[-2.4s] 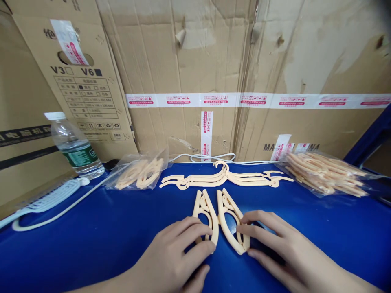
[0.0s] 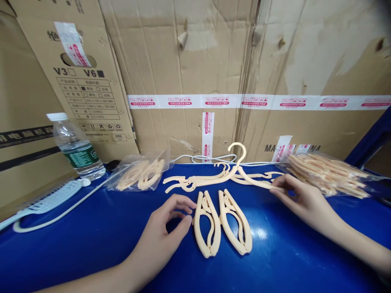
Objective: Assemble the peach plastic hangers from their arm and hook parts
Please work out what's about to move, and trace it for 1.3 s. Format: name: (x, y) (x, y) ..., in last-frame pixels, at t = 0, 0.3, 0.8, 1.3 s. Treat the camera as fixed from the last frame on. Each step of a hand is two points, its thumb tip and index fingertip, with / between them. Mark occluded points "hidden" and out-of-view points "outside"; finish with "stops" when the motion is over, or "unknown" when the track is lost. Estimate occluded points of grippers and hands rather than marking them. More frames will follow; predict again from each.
unfolded peach plastic hanger: (233, 174) (244, 162) (229, 180) (224, 183)
left hand: (192, 213)/(195, 210) (187, 202)/(176, 182) (190, 208)/(176, 181) (190, 204)/(184, 181)
right hand: (271, 189)/(274, 190) (278, 187)/(277, 182) (273, 199)/(269, 194) (271, 204)/(267, 201)

